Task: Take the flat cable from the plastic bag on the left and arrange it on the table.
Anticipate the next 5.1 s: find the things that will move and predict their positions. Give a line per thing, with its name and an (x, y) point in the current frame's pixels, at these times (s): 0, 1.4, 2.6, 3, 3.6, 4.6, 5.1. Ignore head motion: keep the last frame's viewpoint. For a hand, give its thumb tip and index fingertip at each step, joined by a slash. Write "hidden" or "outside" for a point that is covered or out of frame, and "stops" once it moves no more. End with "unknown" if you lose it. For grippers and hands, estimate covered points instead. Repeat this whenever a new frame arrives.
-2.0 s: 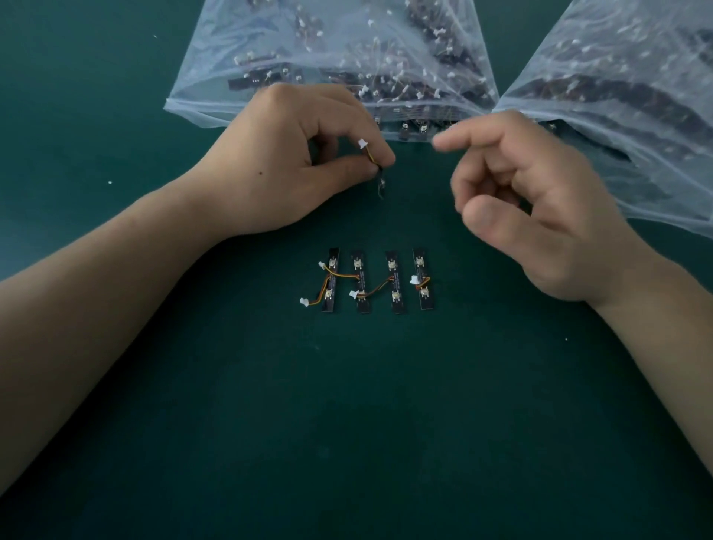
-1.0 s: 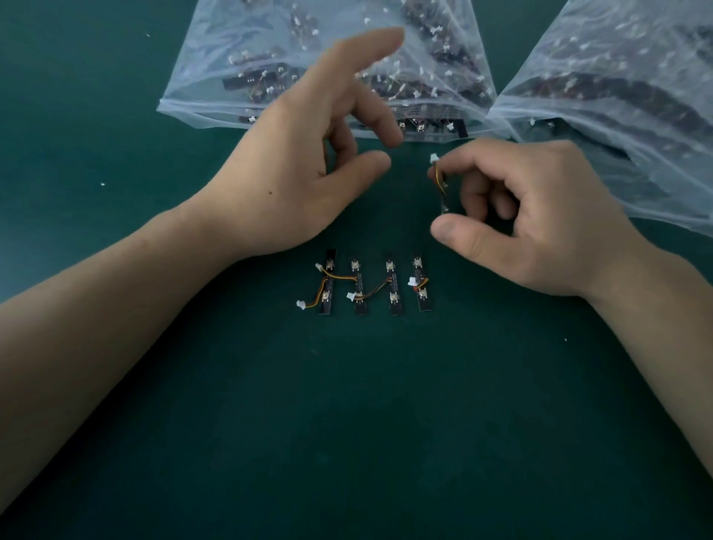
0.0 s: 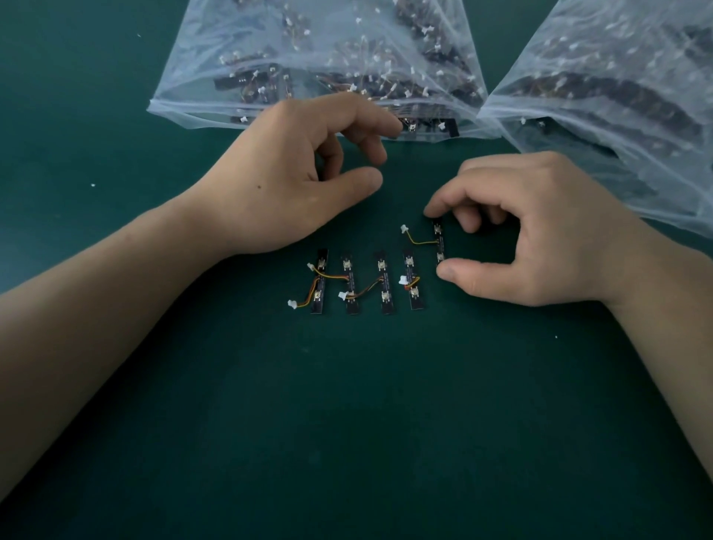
black flat cable with orange wire: (439, 242) (449, 283) (436, 276) (435, 279) (428, 273) (435, 272) (438, 274)
black flat cable with orange wire: (412, 279) (412, 279) (412, 279) (402, 269) (402, 270) (411, 278) (411, 278)
left hand: (372, 175)/(391, 132) (374, 187)/(394, 165) (389, 223)/(385, 237) (386, 237)/(408, 238) (395, 244)/(410, 244) (390, 233)/(388, 233) (390, 209)/(389, 214)
right hand: (439, 269)/(426, 223) (462, 327)/(422, 270) (438, 311)/(416, 260) (435, 317)/(416, 266) (424, 312)/(410, 248) (431, 315)/(424, 230) (432, 296)/(426, 231)

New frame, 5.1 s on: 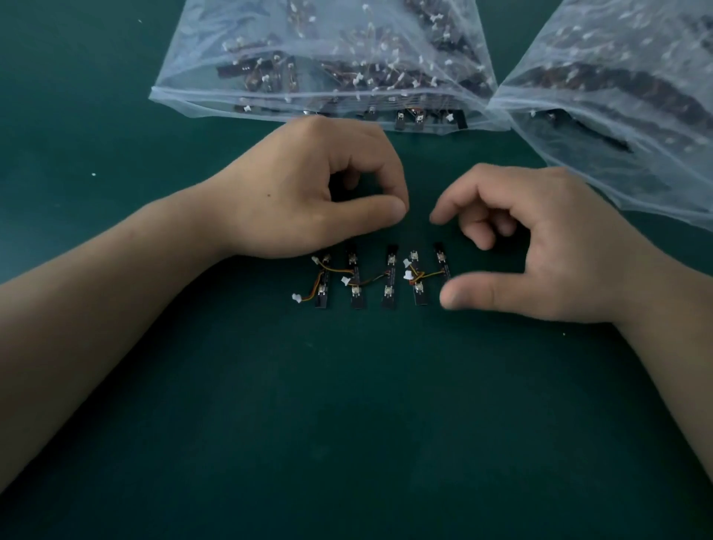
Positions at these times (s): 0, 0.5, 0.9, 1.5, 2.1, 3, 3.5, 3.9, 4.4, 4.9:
black flat cable with orange wire: hidden hidden hidden hidden (393, 150) (401, 169) (405, 170) (388, 187) (393, 187) (340, 182)
black flat cable with orange wire: hidden hidden hidden hidden (419, 154) (444, 161) (473, 166) (418, 184) (413, 183) (379, 191)
left hand: (396, 203)/(395, 208) (332, 105)/(351, 110) (353, 133)/(360, 108) (385, 164)/(382, 102) (374, 159)/(389, 135) (367, 179)/(390, 180) (360, 177)/(395, 184) (361, 194)/(384, 195) (378, 205)/(413, 124) (344, 202)/(359, 140)
right hand: (439, 293)/(433, 226) (428, 190)/(435, 156) (417, 193)/(431, 122) (408, 179)/(419, 127) (426, 176)/(426, 145) (419, 169)/(430, 151) (437, 153)/(459, 163) (414, 193)/(411, 179) (409, 200)/(417, 152) (378, 207)/(383, 166)

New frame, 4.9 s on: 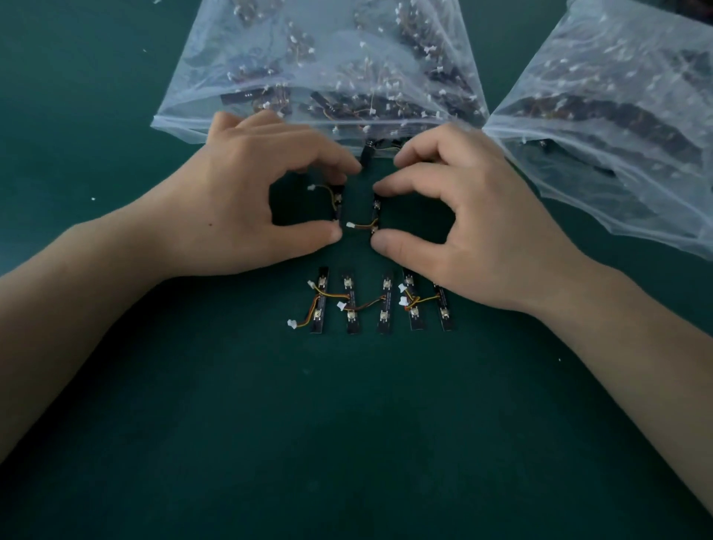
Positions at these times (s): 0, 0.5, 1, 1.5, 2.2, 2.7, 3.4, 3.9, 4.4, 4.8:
black flat cable with orange wire: (338, 208) (334, 217) (333, 220) (332, 218) (327, 222) stops
black flat cable with orange wire: (375, 217) (372, 227) (368, 233) (354, 232) stops
black flat cable with orange wire: hidden hidden hidden hidden hidden hidden (392, 176) (400, 206) (434, 172) (409, 205)
left hand: (340, 228)/(356, 168) (337, 238)/(355, 179) (337, 223)/(343, 206) (335, 226)/(344, 197) (327, 243)/(352, 201) (330, 221)/(356, 165) (331, 220)/(351, 171) (331, 217)/(351, 175) stops
right hand: (375, 233)/(379, 192) (373, 217)/(376, 188) (378, 217)/(368, 208) (383, 220)/(363, 210) (384, 220)/(355, 214) (375, 208)/(359, 165) (400, 190)/(388, 174) (398, 216)/(404, 199) (437, 154)/(405, 123) (411, 200)/(391, 180)

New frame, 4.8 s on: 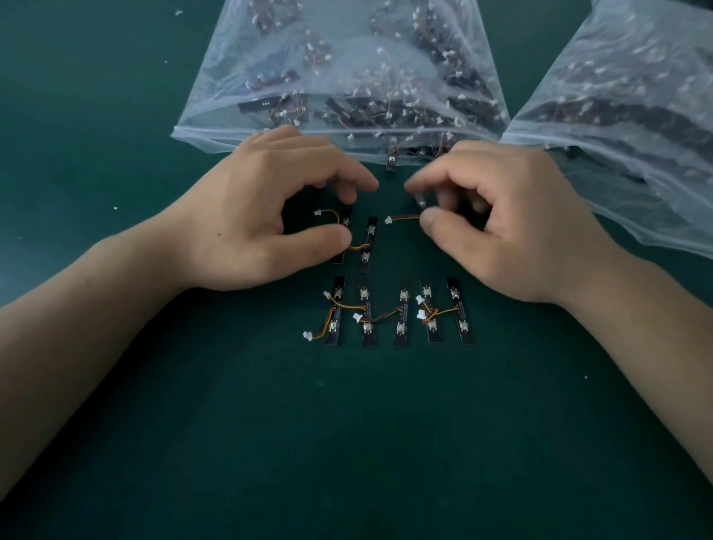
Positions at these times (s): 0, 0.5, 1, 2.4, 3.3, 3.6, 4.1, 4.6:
black flat cable with orange wire: (427, 213) (419, 214) (393, 235) (397, 246) stops
black flat cable with orange wire: hidden hidden hidden (410, 176) (429, 210) (447, 230) (444, 234) (449, 239)
left hand: (345, 229)/(368, 187) (348, 227)/(368, 189) (344, 226)/(369, 181) (360, 218)/(367, 191) stops
right hand: (429, 209)/(409, 188) (414, 235)/(410, 191) (395, 244)/(381, 199) (422, 190)/(407, 186) (438, 209)/(411, 189) (442, 168)/(461, 203) (456, 228)/(433, 226) (422, 182)/(414, 154)

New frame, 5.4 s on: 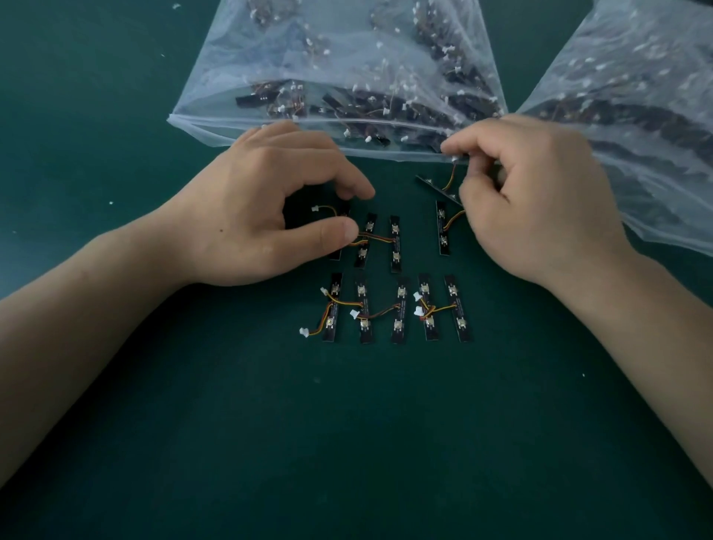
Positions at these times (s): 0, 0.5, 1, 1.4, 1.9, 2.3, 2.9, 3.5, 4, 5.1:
black flat cable with orange wire: (439, 190) (428, 189) (428, 187) (421, 190) (439, 211) (449, 213) (446, 212) (446, 179) (433, 218) (454, 237)
right hand: (480, 167)/(443, 148) (460, 169)/(450, 177) (467, 174)/(454, 180) (466, 183)/(458, 188) (474, 170)/(465, 171) (487, 226)/(496, 196) (463, 240)/(482, 226) (477, 187)/(479, 194) (462, 202)/(456, 207) (474, 222)/(477, 230)

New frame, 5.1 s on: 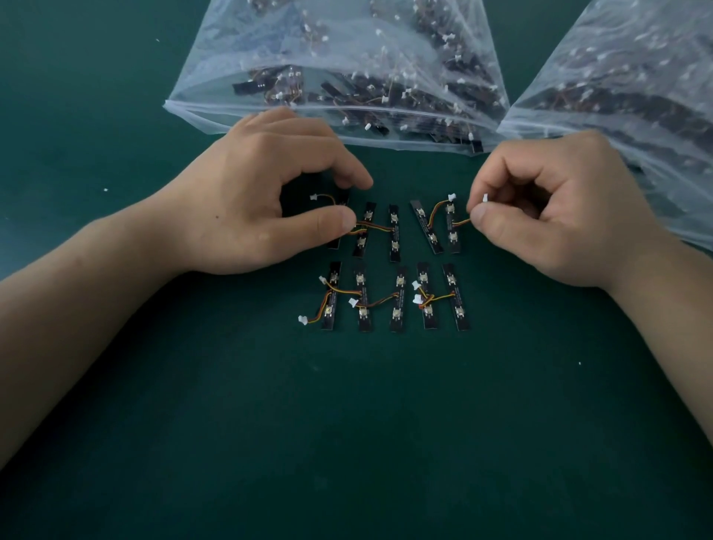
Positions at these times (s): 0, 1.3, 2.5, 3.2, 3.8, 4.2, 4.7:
left hand: (353, 206)/(362, 181) (353, 206)/(362, 182) (351, 206)/(360, 181) (341, 172)/(360, 160) (282, 160)/(340, 153) (294, 161)/(342, 170) (306, 163)/(342, 171)
right hand: (473, 212)/(475, 220) (472, 215)/(470, 214) (444, 237)/(443, 168) (468, 203)/(449, 157) (505, 153)/(463, 155) (520, 158)/(462, 168) (516, 155)/(465, 167)

